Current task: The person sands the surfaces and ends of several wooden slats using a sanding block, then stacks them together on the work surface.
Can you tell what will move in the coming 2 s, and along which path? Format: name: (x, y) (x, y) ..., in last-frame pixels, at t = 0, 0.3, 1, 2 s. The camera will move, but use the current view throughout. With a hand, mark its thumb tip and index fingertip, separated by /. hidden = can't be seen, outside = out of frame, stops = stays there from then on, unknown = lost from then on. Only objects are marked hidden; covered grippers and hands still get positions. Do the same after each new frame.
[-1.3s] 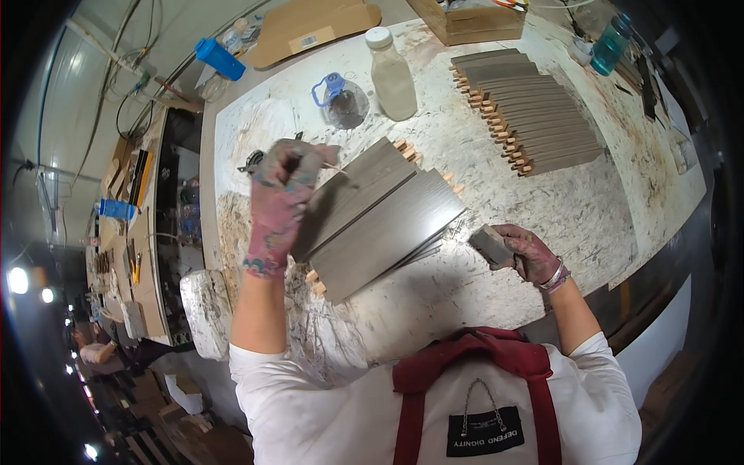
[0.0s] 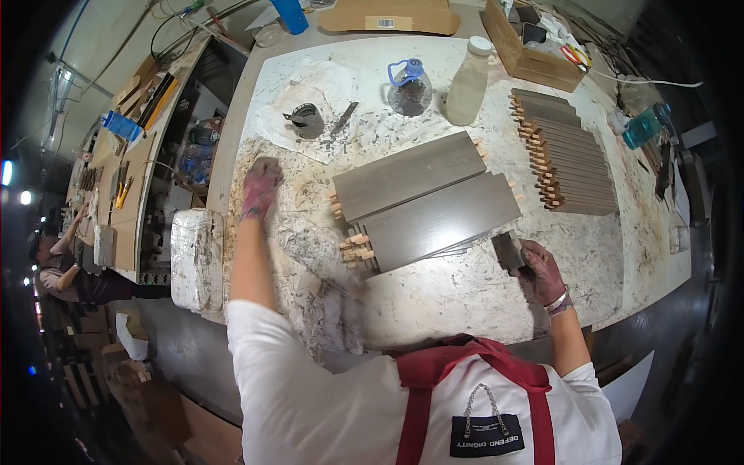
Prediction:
grey sanding block: (507, 251) (497, 258) hidden (502, 268)
stained white rag: (320, 291) (325, 278) (521, 325) (490, 99)
left hand: (276, 163)/(278, 163) (336, 305)/(319, 272) (492, 327)/(502, 270) (441, 218)/(397, 156)
right hand: (527, 251)/(515, 244) (506, 274)/(506, 250) (530, 280)/(495, 259) (474, 122)/(466, 112)

